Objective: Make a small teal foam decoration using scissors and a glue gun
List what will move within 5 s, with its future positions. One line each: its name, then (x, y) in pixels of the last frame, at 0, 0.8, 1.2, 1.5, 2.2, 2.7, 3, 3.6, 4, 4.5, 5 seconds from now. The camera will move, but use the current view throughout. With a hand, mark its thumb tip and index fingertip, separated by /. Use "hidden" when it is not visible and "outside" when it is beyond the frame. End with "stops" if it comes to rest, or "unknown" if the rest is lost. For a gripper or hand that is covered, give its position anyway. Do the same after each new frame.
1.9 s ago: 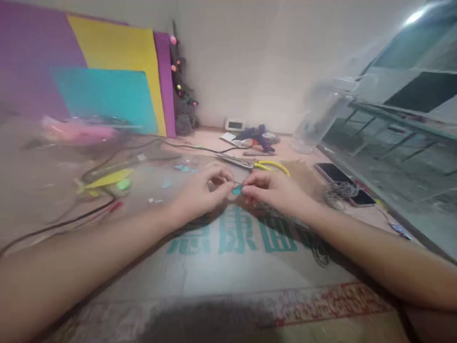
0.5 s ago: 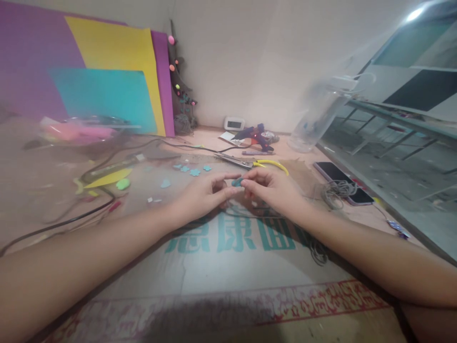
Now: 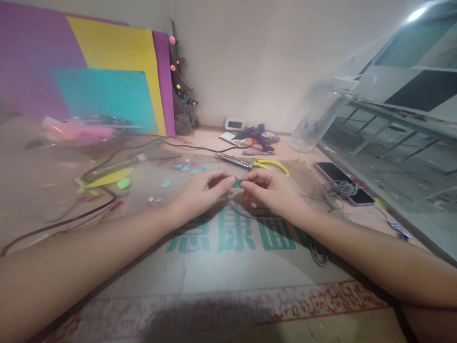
left hand: (236, 180)/(235, 188) (235, 183)/(231, 188) (237, 185)/(231, 189) (238, 187)/(236, 190) (236, 187)/(232, 192) (237, 186)/(233, 193) (237, 188)/(232, 195) (237, 186)/(231, 193) (237, 187)/(232, 195) (233, 192)/(232, 200) (233, 192)/(230, 200)
right hand: (239, 184)/(242, 187) (240, 184)/(243, 189) (239, 185)/(242, 189) (240, 183)/(241, 187) (250, 171)/(250, 182) (242, 182)/(242, 182) (243, 181)/(244, 182) (284, 145)/(285, 157) (246, 175)/(243, 169) (238, 186)/(242, 189) (238, 188)/(240, 188)

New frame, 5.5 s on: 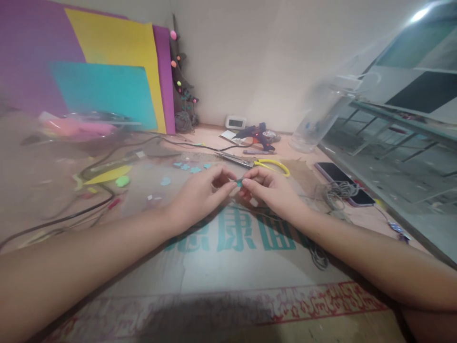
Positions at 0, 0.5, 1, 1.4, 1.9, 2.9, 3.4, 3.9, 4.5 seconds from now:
small teal foam piece: (239, 182) (238, 182) (237, 185) (238, 180) (235, 175) (231, 172) (229, 169) (231, 170) (223, 160)
left hand: (236, 184)/(234, 183) (238, 186)/(236, 189) (238, 188)/(234, 194) (237, 183)/(232, 187) (235, 179)/(230, 183) (233, 173)/(227, 180) (232, 171)/(226, 176) (233, 173)/(226, 176) (228, 163)/(223, 174)
right hand: (240, 181)/(245, 183) (240, 182)/(243, 185) (237, 185)/(242, 186) (246, 174)/(243, 172) (259, 159)/(262, 170) (274, 157)/(272, 162) (269, 163)/(262, 151) (271, 178)/(258, 159) (254, 176)/(256, 155)

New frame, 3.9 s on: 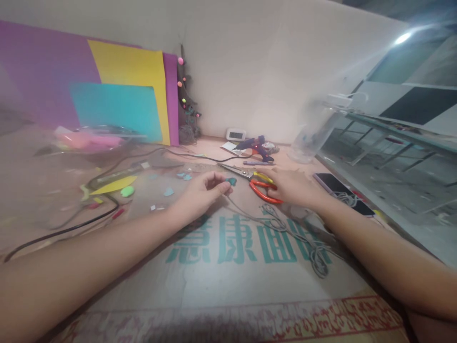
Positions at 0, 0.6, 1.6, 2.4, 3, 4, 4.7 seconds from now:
small teal foam piece: (232, 181) (224, 171) hidden (230, 178) (233, 180) (237, 193) (239, 193)
left hand: (234, 184)/(227, 187) (229, 174)/(224, 185) (234, 183)/(231, 192) (234, 184)/(225, 190) (235, 182)/(230, 189) (239, 197)/(234, 200) (238, 197)/(234, 202)
right hand: (271, 189)/(258, 170) (254, 187)/(255, 166) (251, 193)/(253, 178) (250, 193)/(252, 178) (256, 182)/(257, 164) (238, 197)/(240, 194) (247, 187)/(241, 188)

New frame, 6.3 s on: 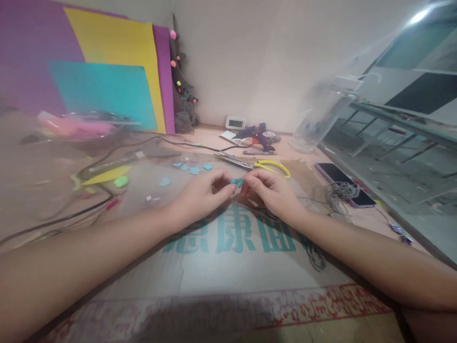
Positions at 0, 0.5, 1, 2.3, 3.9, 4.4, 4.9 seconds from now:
small teal foam piece: (238, 182) (238, 181) (235, 178) stops
right hand: (245, 177)/(244, 188) (239, 187)/(240, 188) (248, 173)/(240, 177) (247, 182)/(244, 174) unknown

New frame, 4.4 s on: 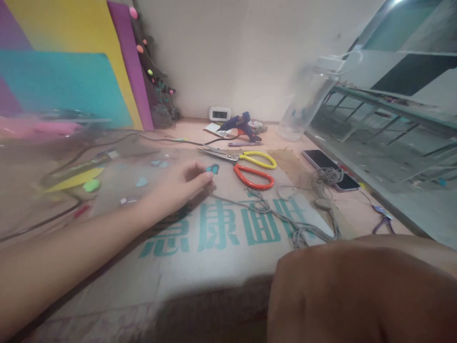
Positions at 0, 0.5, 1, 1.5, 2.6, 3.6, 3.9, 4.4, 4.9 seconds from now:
dark blue glue gun: (240, 123) (240, 123) (240, 123) (240, 123) (240, 123) (260, 110) (267, 150) (258, 174) (257, 171)
left hand: (216, 174)/(208, 180) (216, 175)/(209, 180) (216, 178)/(211, 186) (211, 170)/(214, 168) (214, 173)/(211, 183) (213, 173)/(208, 182) stops

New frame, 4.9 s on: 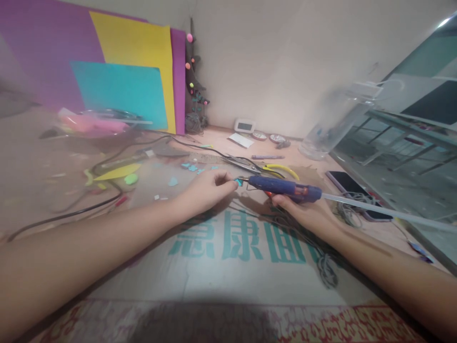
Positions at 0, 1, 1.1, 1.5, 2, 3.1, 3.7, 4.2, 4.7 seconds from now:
small teal foam piece: (239, 181) (239, 182) (240, 182) (239, 181) (240, 182) (242, 183) (246, 188) stops
dark blue glue gun: (284, 188) (284, 187) (285, 187) (286, 186) (312, 138) (265, 136) stops
left hand: (236, 184)/(231, 192) (238, 185)/(231, 193) (238, 185)/(231, 193) (238, 184)/(231, 192) (240, 186)/(233, 193) (241, 187)/(235, 195) (243, 191)/(241, 190) (245, 188)/(243, 190) (243, 188)/(241, 194)
right hand: (271, 194)/(274, 199) (269, 194)/(270, 188) (269, 193)/(269, 186) (271, 191)/(272, 193) (299, 144)/(288, 154) (264, 160)/(260, 162) (246, 189)/(251, 194) (248, 186)/(251, 192) (250, 183)/(251, 189)

